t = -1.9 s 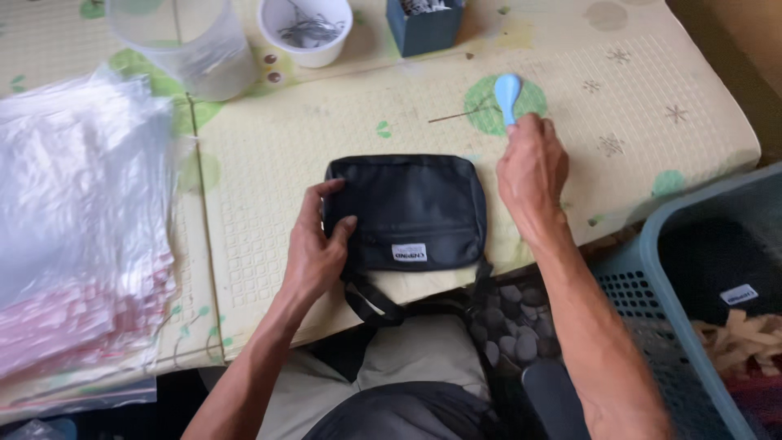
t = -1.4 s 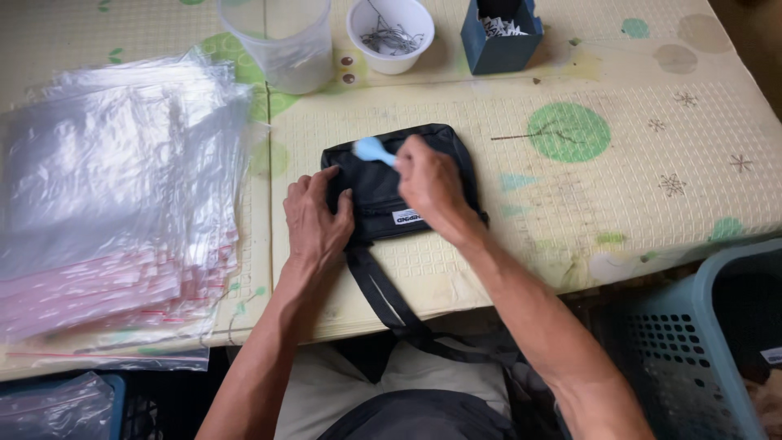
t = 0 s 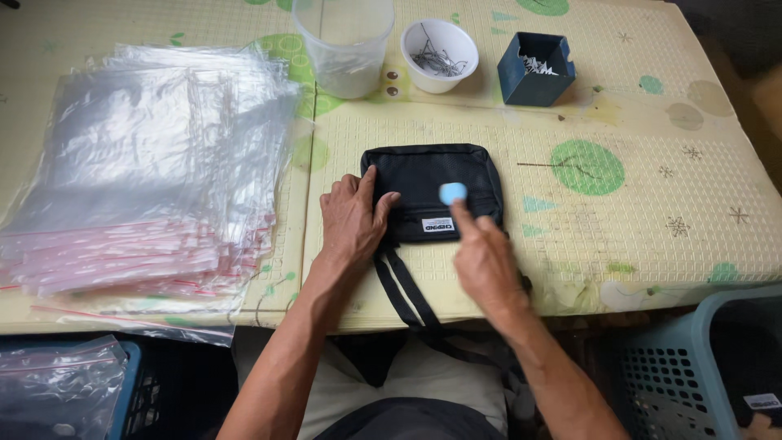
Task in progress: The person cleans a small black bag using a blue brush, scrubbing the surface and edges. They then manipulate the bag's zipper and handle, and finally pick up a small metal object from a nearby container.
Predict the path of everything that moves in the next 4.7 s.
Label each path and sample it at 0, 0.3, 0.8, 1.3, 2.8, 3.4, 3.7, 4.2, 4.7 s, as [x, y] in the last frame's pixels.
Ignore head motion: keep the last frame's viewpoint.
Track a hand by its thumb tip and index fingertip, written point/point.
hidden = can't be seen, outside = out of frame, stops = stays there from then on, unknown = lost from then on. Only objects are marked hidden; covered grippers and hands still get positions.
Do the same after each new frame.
small black bag with strap: [430, 192] [430, 190] [434, 192] [433, 191] [437, 192] [440, 198] [448, 202] [451, 191] [447, 192]
light blue brush: [458, 205] [489, 169] [475, 221] [502, 232] [541, 242] [512, 219] [465, 260] [452, 248] [511, 244]
left hand: [397, 195]/[373, 170] [407, 212]/[374, 167] [390, 184]/[377, 170] [389, 194]/[376, 170] [422, 242]/[382, 171] [418, 218]/[402, 218] [434, 220]/[414, 213] [435, 210]/[429, 220] [431, 217]/[425, 224]
right hand: [467, 245]/[457, 202] [497, 199]/[484, 167] [480, 242]/[476, 212] [523, 260]/[511, 230] [556, 268]/[545, 233] [522, 242]/[516, 207] [478, 285]/[467, 253] [468, 269]/[455, 238] [516, 262]/[512, 232]

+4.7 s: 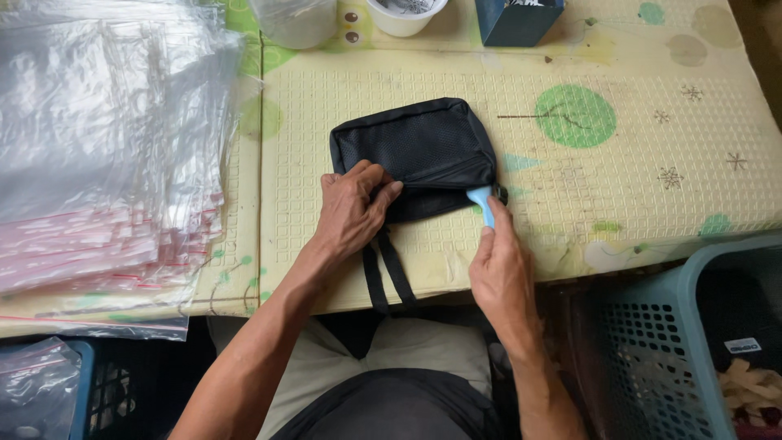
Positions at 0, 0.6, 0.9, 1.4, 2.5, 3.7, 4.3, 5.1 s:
light blue brush: [486, 211] [461, 212] [499, 233] [553, 204] [405, 191] [330, 118] [451, 128] [396, 179]
left hand: [398, 187]/[392, 195] [402, 184]/[392, 192] [415, 205]/[401, 188] [521, 203]/[498, 195] [370, 208]/[343, 183] [371, 207]/[350, 193] [373, 206]/[350, 191] [372, 205]/[346, 187]
right hand: [491, 232]/[488, 198] [474, 240]/[463, 205] [513, 263]/[500, 231] [551, 224]/[541, 210] [438, 233]/[413, 198] [372, 148]/[351, 116] [465, 162]/[464, 128] [435, 216]/[419, 176]

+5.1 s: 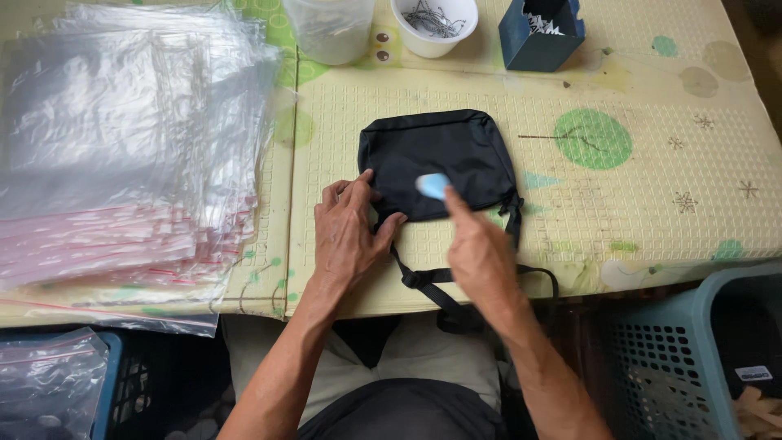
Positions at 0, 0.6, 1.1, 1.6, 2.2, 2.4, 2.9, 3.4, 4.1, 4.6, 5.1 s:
small black bag with strap: [437, 164] [434, 167] [438, 174] [442, 173] [432, 167] [438, 168] [475, 125] [440, 162] [431, 153] stops
light blue brush: [440, 191] [507, 158] [527, 204] [412, 222] [573, 196] [586, 211] stops
left hand: [399, 216]/[375, 198] [399, 220]/[375, 175] [398, 217]/[373, 173] [401, 232]/[388, 189] [380, 199]/[377, 205] [369, 193]/[359, 192] [514, 145]/[506, 101] [434, 192]/[432, 171] [436, 220]/[428, 156] [418, 222]/[426, 156] [412, 224]/[412, 148]
right hand: [461, 230]/[447, 191] [526, 193]/[510, 159] [562, 224]/[527, 197] [440, 251]/[417, 221] [577, 213]/[580, 205] [514, 208]/[525, 193] [429, 225]/[427, 244] [499, 236]/[467, 224] [577, 328]/[571, 303] [585, 282]/[605, 262] [425, 172]/[416, 142]

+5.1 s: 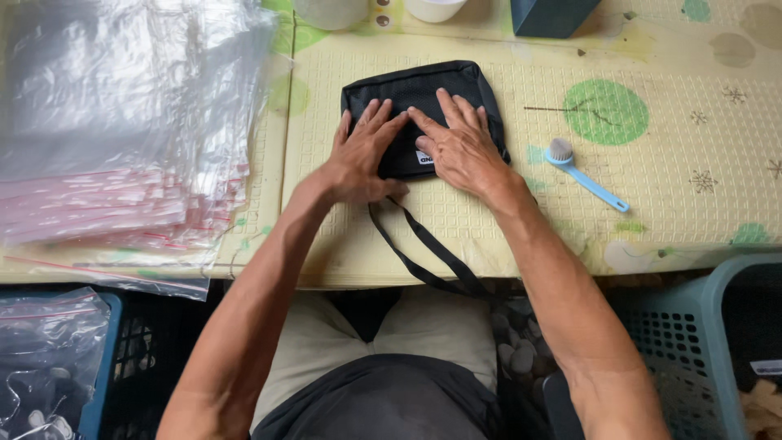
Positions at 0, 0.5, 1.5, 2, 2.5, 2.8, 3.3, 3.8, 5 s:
left hand: [405, 194]/[406, 115] [334, 192]/[334, 179] [218, 257]/[257, 244] [306, 338]/[356, 337] [331, 345]/[326, 353] [348, 350]/[348, 339] [404, 193]/[394, 186] [425, 172]/[420, 173] [435, 181]/[417, 170]
right hand: [420, 140]/[411, 109] [419, 140]/[414, 108] [428, 136]/[421, 115] [424, 138]/[419, 111] [426, 136]/[420, 110] [426, 136]/[419, 110] [495, 114]/[497, 116] [432, 190]/[432, 190] [469, 170]/[475, 178]

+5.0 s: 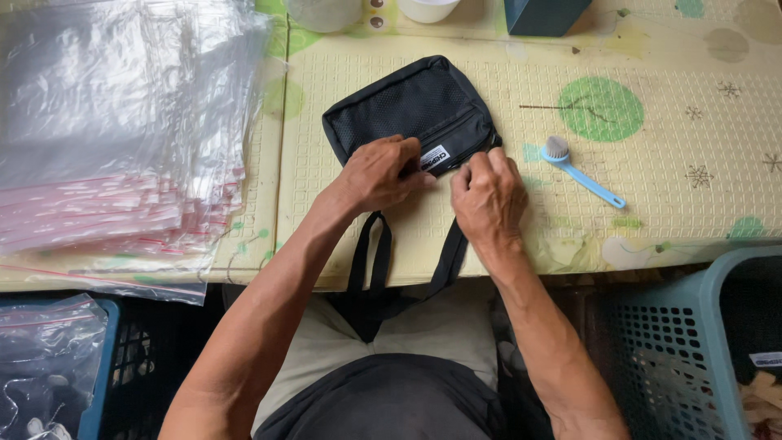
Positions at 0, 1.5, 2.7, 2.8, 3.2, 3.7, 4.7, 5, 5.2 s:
small black bag with strap: [409, 120] [420, 130] [420, 127] [420, 127] [421, 127] [418, 126] [420, 130] [425, 136] [426, 134]
left hand: [432, 182]/[413, 170] [469, 161]/[466, 155] [467, 156]/[465, 146] [465, 156]/[465, 146] [468, 156]/[466, 152] [464, 154]/[462, 148] [468, 165]/[464, 158] [485, 166]/[481, 161] [476, 153]/[476, 152]
right hand: [466, 170]/[472, 177] [494, 170]/[515, 176] [487, 161]/[487, 163] [484, 160]/[492, 160] [487, 160]/[506, 144] [475, 186]/[502, 186] [487, 167]/[483, 165] [497, 146]/[511, 125] [489, 162]/[514, 120]

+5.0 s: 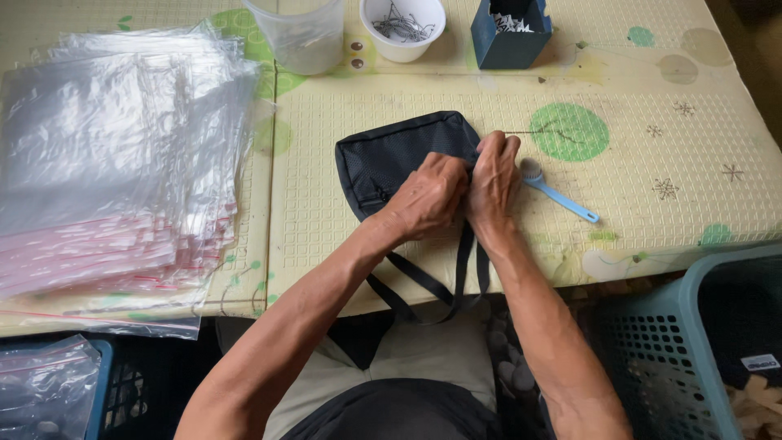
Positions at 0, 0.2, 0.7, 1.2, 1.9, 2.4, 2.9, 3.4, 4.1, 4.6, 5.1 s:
right hand: [476, 171]/[486, 151] [468, 186]/[488, 147] [469, 185]/[469, 185] [463, 220]/[462, 207] [472, 201]/[503, 150] [472, 189]/[469, 192] [476, 169]/[490, 140] [480, 198]/[484, 196] [471, 194]/[475, 195] [471, 181]/[491, 148] [474, 203]/[497, 192]

